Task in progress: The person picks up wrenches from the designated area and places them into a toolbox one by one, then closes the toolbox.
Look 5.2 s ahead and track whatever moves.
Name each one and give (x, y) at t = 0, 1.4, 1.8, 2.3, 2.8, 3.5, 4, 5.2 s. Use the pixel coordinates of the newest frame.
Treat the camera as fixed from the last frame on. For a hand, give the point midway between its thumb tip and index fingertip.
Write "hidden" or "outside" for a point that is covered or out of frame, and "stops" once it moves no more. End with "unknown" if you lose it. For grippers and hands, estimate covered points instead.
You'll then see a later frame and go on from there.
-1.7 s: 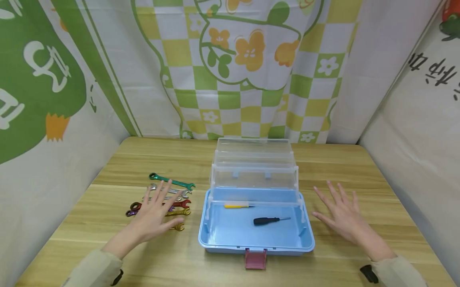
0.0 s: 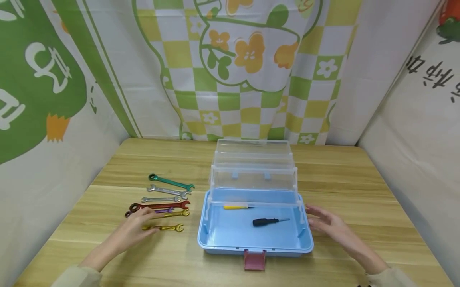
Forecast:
gold ratchet wrench: (158, 228) (160, 229) (159, 229) (159, 229) (164, 223) (172, 206) (185, 194) (228, 184)
left hand: (157, 221) (160, 226) (160, 227) (159, 227) (163, 222) (172, 205) (184, 194) (227, 185)

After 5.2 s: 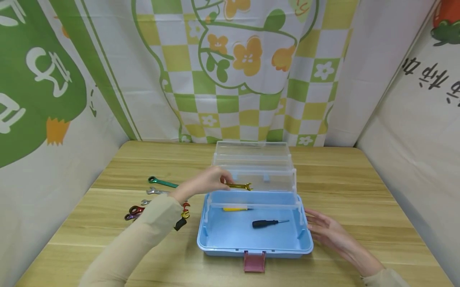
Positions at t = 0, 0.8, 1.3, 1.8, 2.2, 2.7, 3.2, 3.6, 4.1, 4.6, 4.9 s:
gold ratchet wrench: (227, 185) (246, 188) (252, 189) (253, 188) (253, 187) (251, 188) stops
left hand: (226, 186) (244, 189) (249, 190) (250, 188) (250, 188) (249, 188) (248, 187) (237, 188) (218, 187) (196, 192) (186, 199)

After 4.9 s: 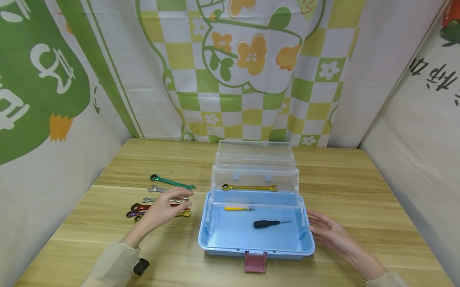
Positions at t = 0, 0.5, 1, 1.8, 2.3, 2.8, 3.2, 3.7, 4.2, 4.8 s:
gold ratchet wrench: (164, 216) (164, 216) (164, 216) (164, 216) (164, 217) (164, 216) (163, 219) (163, 219) (165, 216) (170, 208)
left hand: (188, 197) (174, 204) (165, 210) (158, 215) (157, 216) (157, 216) (156, 217) (156, 218) (158, 216) (161, 209)

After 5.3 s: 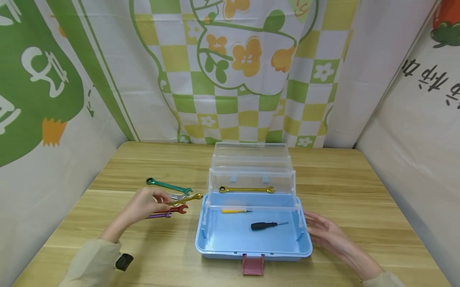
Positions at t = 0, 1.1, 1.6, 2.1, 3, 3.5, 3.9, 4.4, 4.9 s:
gold ratchet wrench: (174, 203) (210, 188) (228, 185) (242, 186) (260, 196) stops
left hand: (167, 204) (200, 188) (216, 186) (229, 187) (247, 195) stops

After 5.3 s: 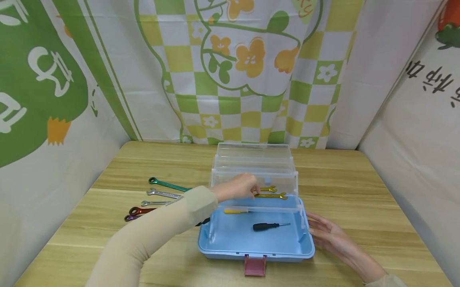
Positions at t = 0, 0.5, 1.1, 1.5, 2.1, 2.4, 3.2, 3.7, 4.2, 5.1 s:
purple ratchet wrench: (134, 217) (134, 217) (134, 217) (134, 217) (134, 217) (134, 217) (134, 217) (134, 217) (134, 217) (157, 214)
left hand: (250, 196) (248, 191) (236, 191) (222, 189) (195, 190) (185, 194) (164, 204) (156, 210) (154, 212) (153, 215)

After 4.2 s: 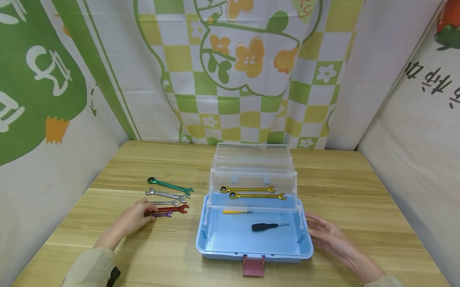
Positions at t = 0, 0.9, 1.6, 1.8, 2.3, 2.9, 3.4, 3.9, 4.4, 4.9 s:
purple ratchet wrench: (155, 214) (153, 216) (154, 215) (155, 216) (155, 216) (158, 206) (166, 201) (181, 194) (200, 187) (218, 185)
left hand: (153, 212) (151, 215) (152, 215) (151, 215) (151, 215) (154, 207) (162, 200) (178, 195) (196, 189) (214, 186)

